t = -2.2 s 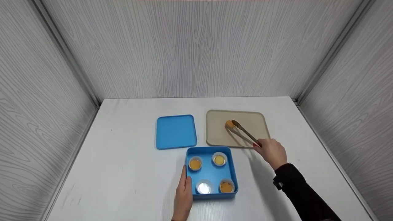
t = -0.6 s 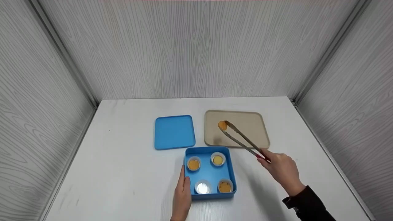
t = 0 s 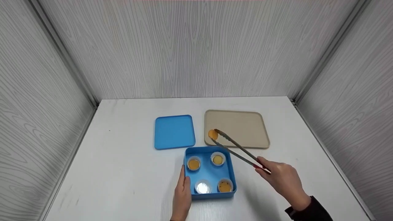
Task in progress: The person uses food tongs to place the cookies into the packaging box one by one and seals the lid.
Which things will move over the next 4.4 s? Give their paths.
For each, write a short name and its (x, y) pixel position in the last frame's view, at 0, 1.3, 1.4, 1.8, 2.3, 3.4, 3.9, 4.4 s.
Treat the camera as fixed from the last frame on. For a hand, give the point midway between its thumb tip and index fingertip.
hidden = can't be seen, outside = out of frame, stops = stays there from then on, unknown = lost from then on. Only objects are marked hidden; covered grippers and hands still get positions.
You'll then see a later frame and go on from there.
round golden cookie: (213, 134) (205, 174) (205, 174) (205, 179) (204, 183) (202, 188) stops
metal tongs with red handles: (244, 155) (242, 187) (242, 187) (242, 189) (241, 192) (241, 187) (244, 178) (253, 167)
right hand: (254, 162) (255, 193) (255, 194) (255, 195) (257, 200) (254, 193) (256, 185) (261, 174)

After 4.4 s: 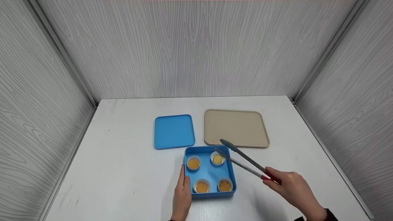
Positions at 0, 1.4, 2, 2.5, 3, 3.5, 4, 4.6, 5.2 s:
metal tongs with red handles: (252, 166) (269, 152) (266, 154) (265, 158) (264, 162) stops
right hand: (261, 173) (272, 162) (268, 162) (266, 166) (264, 171) (264, 172) (262, 173) (248, 157) (228, 158)

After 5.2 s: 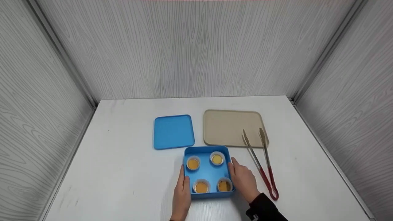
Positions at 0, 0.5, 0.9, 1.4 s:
left hand: (183, 166) (183, 166) (183, 165) (172, 148)

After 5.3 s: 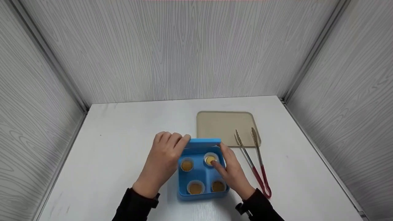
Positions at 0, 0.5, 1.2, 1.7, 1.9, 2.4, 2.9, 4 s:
blue square lid: (195, 146) (203, 152) (201, 154) (200, 155) (199, 155) (201, 158) (201, 164) (203, 165)
left hand: (184, 138) (195, 147) (178, 136) (175, 146) (175, 146) (177, 148) (178, 154) (181, 157)
right hand: (213, 148) (213, 153) (215, 155) (216, 150) (216, 148) (220, 145) (219, 150) (218, 155)

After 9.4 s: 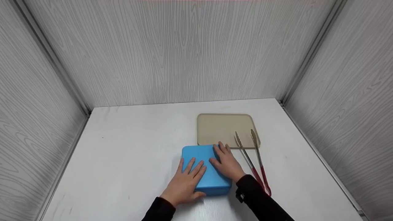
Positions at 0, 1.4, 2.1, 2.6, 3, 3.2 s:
left hand: (203, 177) (196, 158) (192, 159) (192, 155) (191, 154) unknown

